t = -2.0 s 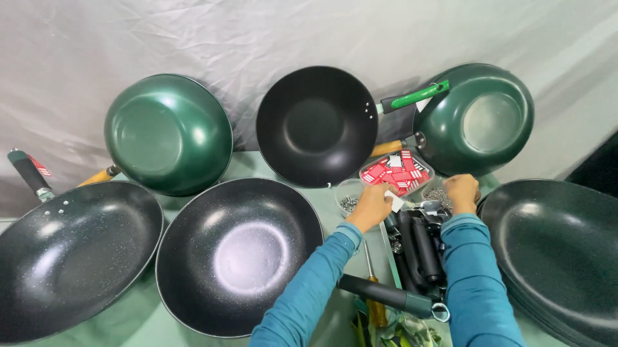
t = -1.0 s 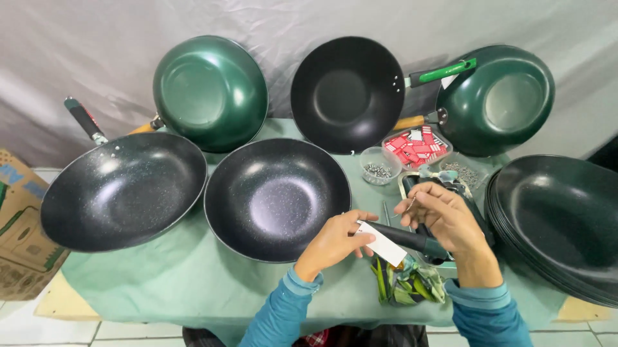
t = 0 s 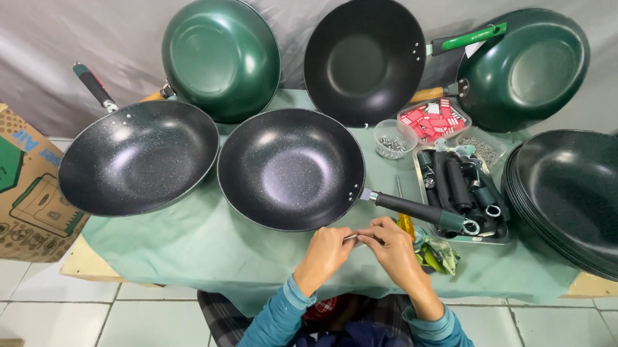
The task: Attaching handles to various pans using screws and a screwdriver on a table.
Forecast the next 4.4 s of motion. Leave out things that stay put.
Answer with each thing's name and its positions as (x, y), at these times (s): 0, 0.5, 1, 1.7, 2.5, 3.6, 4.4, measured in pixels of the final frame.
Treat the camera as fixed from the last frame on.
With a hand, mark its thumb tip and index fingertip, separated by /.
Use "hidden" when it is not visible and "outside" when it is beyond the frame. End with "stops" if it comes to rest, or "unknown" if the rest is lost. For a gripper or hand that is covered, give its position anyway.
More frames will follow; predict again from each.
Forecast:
red and white paper tag: (353, 236) (353, 232) (362, 232) (364, 235) (371, 242) (372, 255) (412, 252)
small metal ball chain: (359, 234) hidden hidden hidden (366, 247) (371, 253) (415, 237)
left hand: (354, 238)/(343, 248) (357, 235)/(350, 235) (359, 237)/(364, 225) (356, 244)/(364, 232) (364, 242)/(369, 244) (364, 257)/(367, 258) (410, 239)/(408, 239)
right hand: (362, 237)/(357, 232) (366, 234)/(366, 230) (370, 235)/(371, 229) (366, 238)/(369, 233) (371, 245)/(375, 238) (369, 259)/(376, 254) (424, 248)/(419, 240)

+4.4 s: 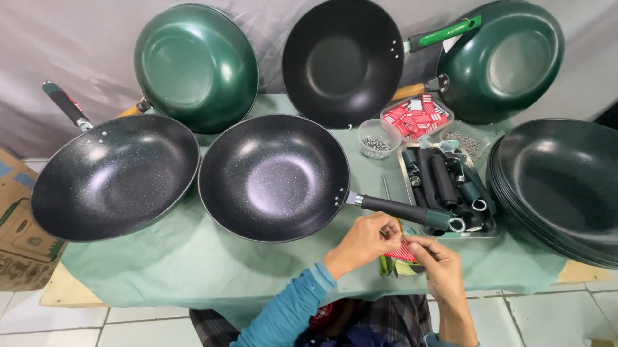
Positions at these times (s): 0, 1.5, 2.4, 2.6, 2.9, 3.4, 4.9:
red and white paper tag: (401, 252) (416, 228) (403, 245) (400, 244) (396, 248) (396, 245) (391, 244)
small metal ball chain: (403, 236) (443, 234) hidden hidden hidden hidden (405, 244)
left hand: (397, 239)/(395, 239) (418, 227)/(416, 225) (384, 245)/(383, 245) (383, 242)/(381, 243) (391, 246)/(390, 249) (392, 246)/(388, 246) (381, 241)/(380, 241)
right hand: (413, 246)/(408, 238) (462, 233)/(460, 225) (404, 248)/(401, 243) (397, 247)/(394, 242) (401, 245)/(404, 235) (403, 240)/(402, 235) (412, 249)/(409, 244)

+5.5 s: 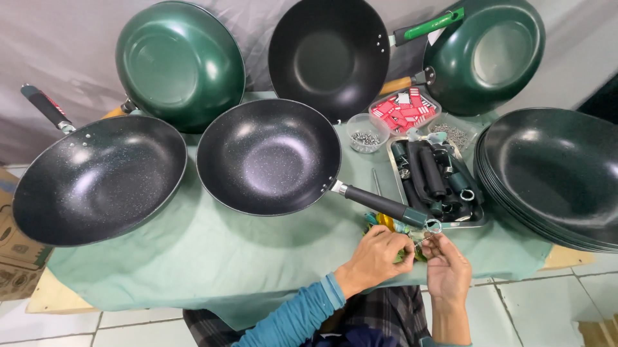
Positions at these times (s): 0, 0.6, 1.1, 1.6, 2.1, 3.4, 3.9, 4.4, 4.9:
small metal ball chain: (423, 241) (431, 231) hidden hidden hidden (426, 231) (425, 232) stops
left hand: (407, 249)/(406, 252) (418, 243)/(414, 248) (423, 246)/(425, 250) (432, 253)/(440, 237) (437, 250)/(433, 248) (423, 233)/(420, 237) (420, 235)/(425, 240) (422, 237)/(423, 230) (418, 240)/(417, 238)
right hand: (442, 240)/(435, 235) (436, 235)/(462, 214) (443, 234)/(453, 214) (439, 235)/(447, 219) (441, 234)/(445, 218) (430, 235)/(428, 232) (426, 239)/(421, 237) stops

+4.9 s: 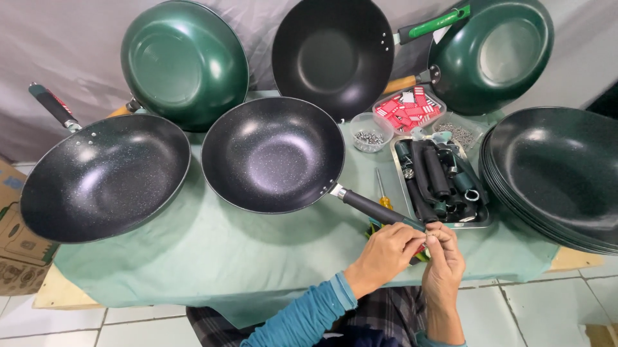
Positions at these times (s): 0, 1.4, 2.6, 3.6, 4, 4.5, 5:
red and white paper tag: (419, 250) (417, 249) (415, 257) (419, 243) (410, 226) (400, 207) (400, 207)
small metal ball chain: (426, 235) (424, 236) (424, 238) (427, 236) (427, 218) (427, 196) (427, 196)
left hand: (421, 241)/(421, 238) (418, 240)/(411, 245) (417, 240)/(416, 246) (411, 232)/(406, 229) (353, 221)/(354, 223) (322, 207)/(326, 206) (327, 216)/(328, 208)
right hand: (432, 237)/(427, 239) (436, 231)/(425, 238) (426, 236)/(430, 245) (432, 231)/(432, 223) (389, 254)/(383, 249) (405, 223)/(406, 207) (374, 248)/(372, 231)

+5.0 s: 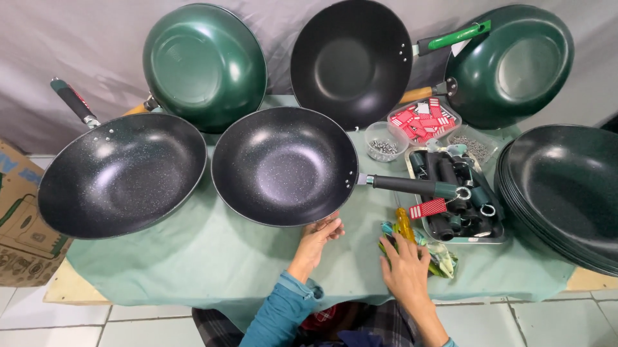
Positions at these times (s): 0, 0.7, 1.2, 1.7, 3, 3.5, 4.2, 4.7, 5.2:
green patterned cloth: (421, 251) (430, 231) (360, 234) (414, 183) (432, 171) (364, 192) (371, 189) (421, 178) (382, 173)
left hand: (339, 222)/(340, 214) (335, 226)/(337, 217) (365, 243)/(377, 230) (319, 221)/(314, 210) (326, 218)/(325, 214) stops
right hand: (384, 257)/(383, 239) (447, 233)/(463, 211) (349, 251)/(347, 235) (407, 175)/(411, 167) (425, 168)/(428, 170) (350, 166)/(358, 166) (353, 167)/(365, 172) (424, 198)/(414, 170) (391, 191)/(378, 167)

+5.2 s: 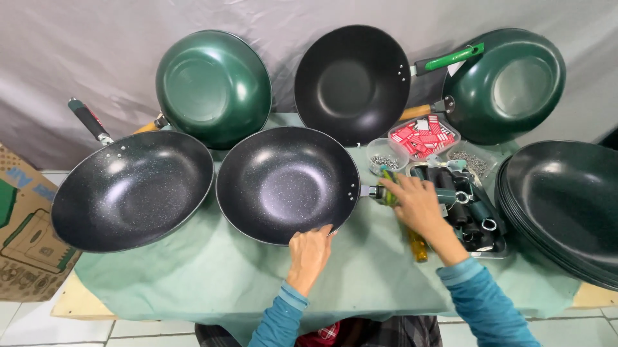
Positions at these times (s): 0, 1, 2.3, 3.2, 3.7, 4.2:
green patterned cloth: (389, 188) (434, 195) (372, 195) (415, 193) (367, 185) (406, 189)
right hand: (396, 206)/(384, 182) (428, 181)/(439, 184) (363, 194)/(362, 182) (404, 203)/(403, 183) (363, 199)/(360, 184) (404, 201)/(397, 184)

